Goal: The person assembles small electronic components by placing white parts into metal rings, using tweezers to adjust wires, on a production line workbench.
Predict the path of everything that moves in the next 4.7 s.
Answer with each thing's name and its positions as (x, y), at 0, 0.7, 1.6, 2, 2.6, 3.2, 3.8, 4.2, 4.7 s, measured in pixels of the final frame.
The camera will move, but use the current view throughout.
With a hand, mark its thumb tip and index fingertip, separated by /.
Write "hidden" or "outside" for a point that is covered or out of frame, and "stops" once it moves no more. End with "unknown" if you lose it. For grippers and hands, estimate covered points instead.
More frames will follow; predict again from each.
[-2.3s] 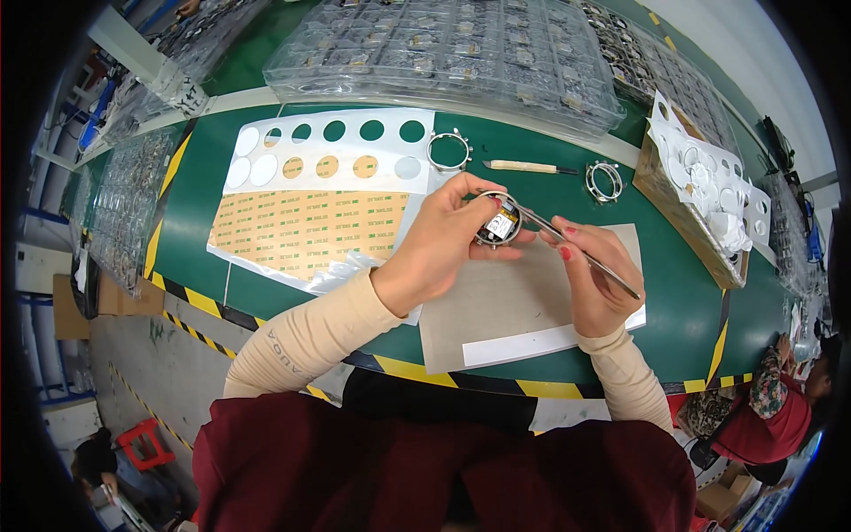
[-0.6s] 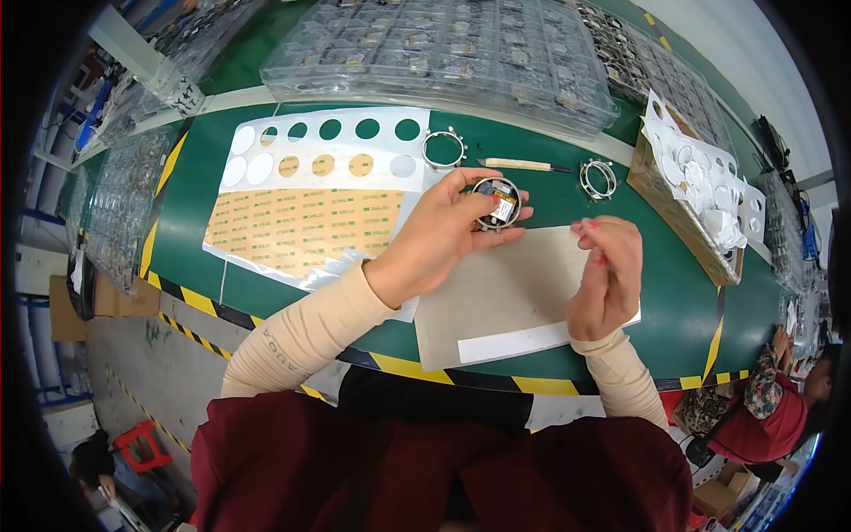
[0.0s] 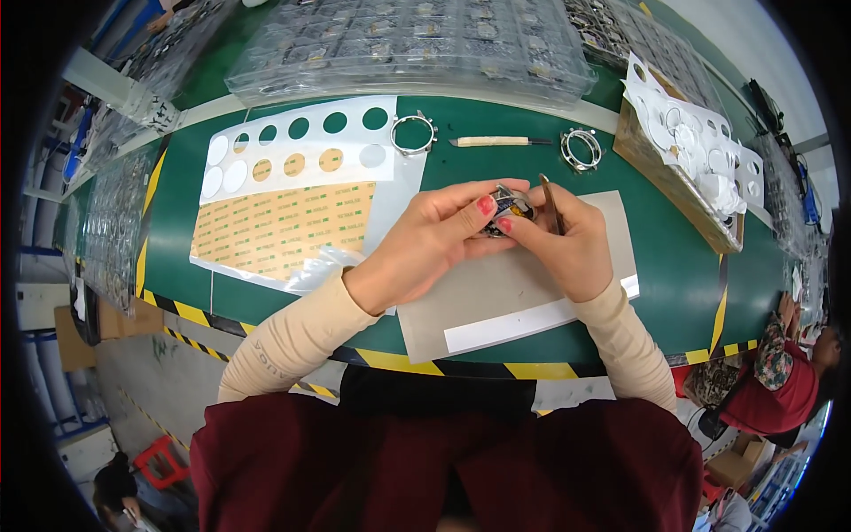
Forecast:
assembled watch case with electronics: (509, 211) (529, 182) hidden hidden hidden hidden hidden hidden hidden
metal tweezers with yellow end: (552, 207) hidden hidden outside outside outside outside (521, 130) (560, 201)
round black electronic watch module: hidden hidden hidden hidden hidden hidden outside (465, 135) (529, 182)
round black electronic watch module: hidden hidden hidden hidden hidden hidden hidden (503, 139) (508, 158)
left hand: (490, 196)/(518, 187) (491, 200)/(516, 174) (503, 249)/(528, 227) (509, 257)/(535, 235) (519, 256)/(544, 232) (524, 256)/(549, 233) (519, 240)/(545, 223) (451, 142)/(459, 119) (505, 193)/(516, 166)
right hand: (508, 223)/(519, 214) (543, 189)/(549, 171) (646, 44)/(651, 34) outside outside outside outside (488, 141)/(493, 146) (548, 176)/(528, 181)

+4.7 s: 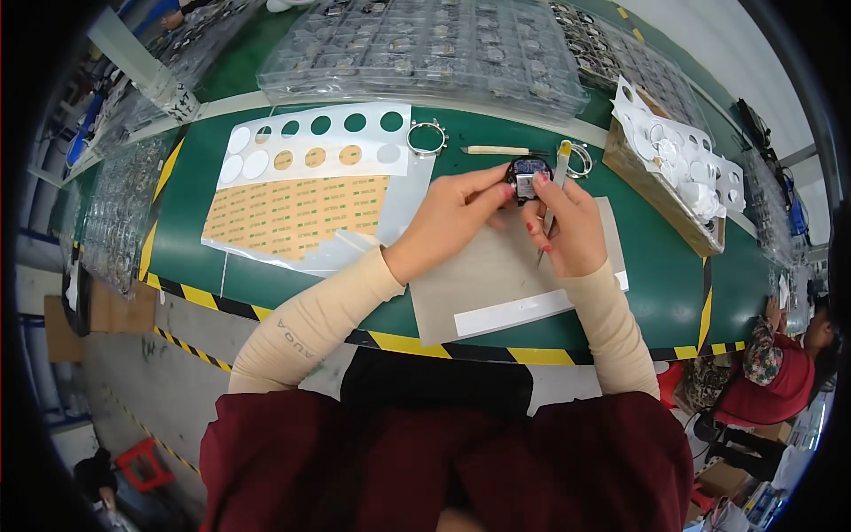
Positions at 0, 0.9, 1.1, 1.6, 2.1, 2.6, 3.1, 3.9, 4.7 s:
metal tweezers with yellow end: (555, 197) (527, 220) (537, 222) (549, 240) (540, 256) (633, 217) (610, 284) hidden (513, 153)
round black electronic watch module: (528, 181) (503, 219) (502, 217) (505, 223) (500, 219) (500, 211) (499, 200) (385, 217) (448, 161)
round black electronic watch module: (506, 162) (513, 192) stops
silver metal watch ring: (427, 138) (427, 138) (427, 138) (427, 138) (427, 138) (427, 138) (427, 138) (423, 140) (479, 150)
left hand: (507, 189)/(516, 168) (505, 224)/(512, 223) (507, 220)/(518, 222) (509, 226)/(523, 224) (504, 216)/(516, 220) (501, 203)/(515, 217) (497, 196)/(508, 200) (380, 190)/(416, 196) (459, 145)/(479, 120)
right hand: (544, 175)/(526, 180) (529, 211)/(519, 195) (528, 213)/(525, 193) (527, 214)/(530, 199) (532, 219)/(522, 203) (669, 189)/(614, 169) (650, 253)/(600, 268) (448, 143)/(437, 136) (511, 172)/(500, 156)

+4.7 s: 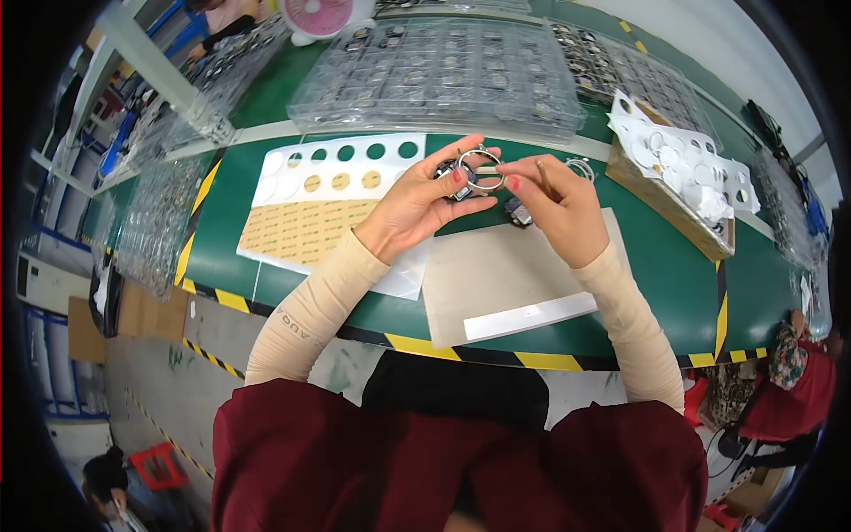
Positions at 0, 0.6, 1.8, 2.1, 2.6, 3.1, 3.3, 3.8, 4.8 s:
metal tweezers with yellow end: (512, 170) (548, 191) (683, 127) (535, 168) (534, 207) (548, 230) (535, 243) stops
round black electronic watch module: (456, 181) (475, 194) (464, 196) (487, 222) (489, 219) (502, 215) (504, 224) stops
silver metal watch ring: (480, 169) (509, 193) (490, 176) (507, 184) (534, 181) (518, 209) (510, 216) (503, 218) (501, 223)
left hand: (463, 165)/(484, 143) (501, 211)/(508, 164) (455, 156)/(489, 163) (471, 164)/(522, 190) (495, 197)/(522, 203) (503, 209)/(523, 203) (508, 226)/(514, 217) (507, 217)/(519, 218) (505, 216)/(516, 218)
right hand: (511, 188)/(501, 174) (511, 187)/(501, 188) (672, 136)/(674, 120) (537, 207)/(535, 170) (519, 221)/(538, 161) (520, 243)/(521, 184) (518, 251)/(512, 193) (514, 256)/(509, 198) (513, 262)/(507, 203)

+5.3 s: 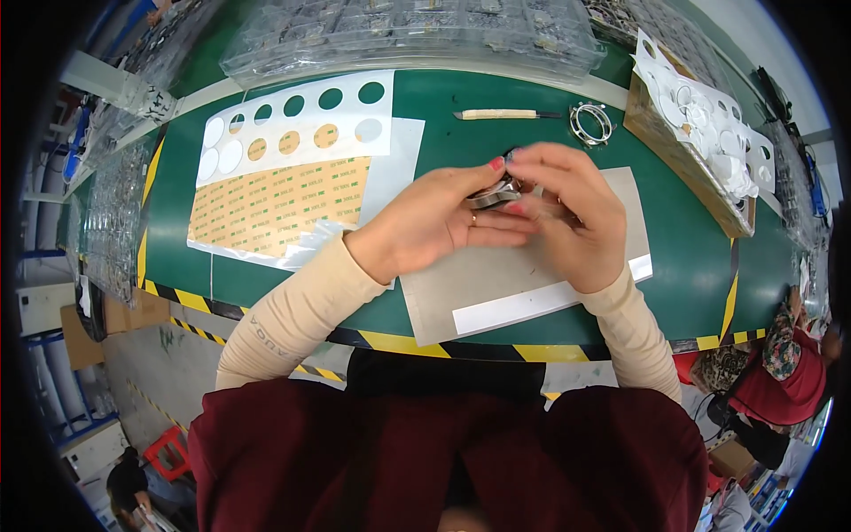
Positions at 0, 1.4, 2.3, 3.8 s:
metal tweezers with yellow end: (548, 205) hidden (552, 168) (555, 178)
round black electronic watch module: (493, 196) (501, 163) (511, 190) (510, 201)
silver metal watch ring: (493, 196) (501, 163) (511, 190) (510, 201)
left hand: (497, 151)/(527, 177) (487, 160)/(495, 135) (499, 181)/(503, 167) (509, 195)/(517, 172)
right hand: (515, 207)/(521, 157) (548, 165)/(547, 144) (525, 182)/(526, 159) (526, 181)/(525, 167)

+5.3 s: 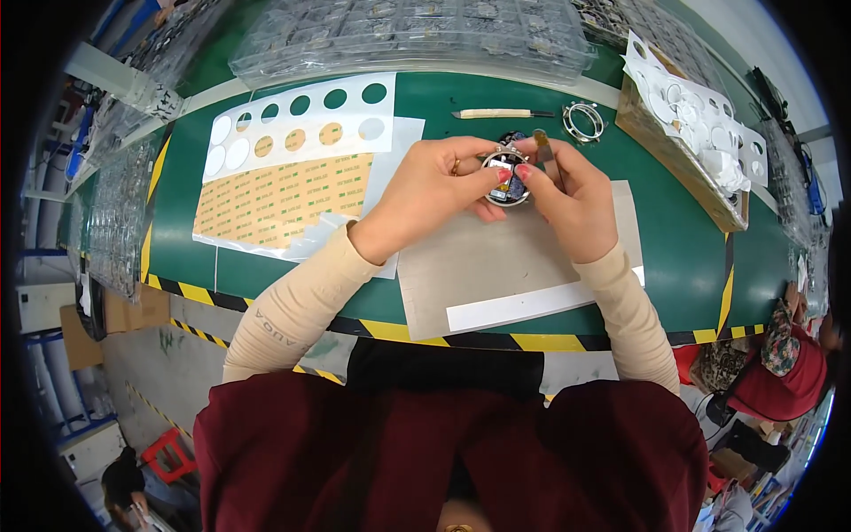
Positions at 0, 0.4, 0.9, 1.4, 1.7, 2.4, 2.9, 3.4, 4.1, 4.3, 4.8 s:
metal tweezers with yellow end: (548, 164) (543, 164) (534, 163) (640, 170) (710, 182) (560, 171) (552, 175) (553, 167) (565, 167) (568, 168) (567, 157)
round black electronic watch module: (505, 180) (504, 180) (505, 189) (496, 178) (654, 139) (509, 175) (511, 185) (511, 193) (521, 211) (522, 213) (518, 195)
silver metal watch ring: (505, 178) (504, 179) (505, 189) (496, 179) (654, 139) (509, 175) (511, 185) (511, 193) (521, 211) (522, 213) (518, 195)
left hand: (502, 176)/(510, 157) (497, 174)/(509, 154) (501, 185)/(506, 138) (483, 137)/(493, 139) (448, 96)/(470, 111) (496, 174)/(511, 145) (500, 180)/(523, 152) (504, 189)/(526, 157) (508, 207)/(531, 154) (507, 209)/(531, 155) (508, 195)/(522, 138)
right hand: (524, 172)/(519, 148) (526, 169)/(518, 145) (524, 185)/(507, 154) (510, 204)/(501, 174) (667, 158)/(667, 134) (525, 176)/(524, 145) (527, 180)/(524, 151) (526, 177)/(526, 166) (541, 174)/(530, 178) (539, 174)/(533, 181) (537, 163)/(527, 165)

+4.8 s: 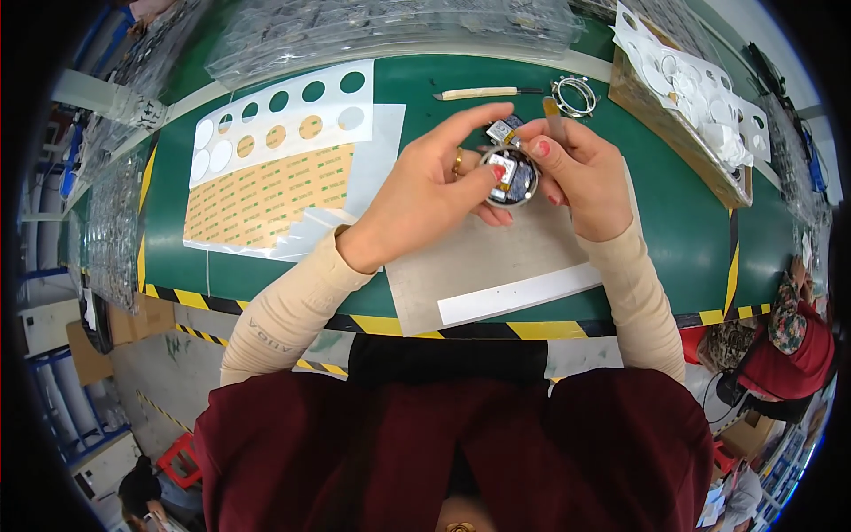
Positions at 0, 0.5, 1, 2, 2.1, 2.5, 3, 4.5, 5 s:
metal tweezers with yellow end: (558, 134) (558, 132) (558, 147) (536, 158) (534, 161) (522, 159) (632, 152) (572, 177) (582, 160)
round black electronic watch module: (508, 177) (500, 156) (502, 167) (500, 178) (499, 179) (495, 177) (495, 165) (493, 179) (499, 185)
silver metal watch ring: (508, 177) (500, 156) (502, 167) (499, 176) (498, 176) (494, 176) (495, 165) (493, 179) (499, 185)
left hand: (497, 177)/(509, 116) (489, 154)/(491, 91) (492, 159)/(496, 89) (490, 177)/(510, 101) (493, 178)/(513, 104) (492, 178)/(502, 96) (492, 154)/(498, 138) (496, 169)/(495, 161) (502, 177)/(500, 170)
right hand: (527, 142)/(517, 144) (528, 145)/(515, 122) (531, 154)/(515, 126) (528, 164)/(530, 135) (529, 165)/(529, 138) (531, 162)/(526, 139) (632, 120)/(601, 114) (562, 154)/(550, 155) (588, 119)/(557, 148)

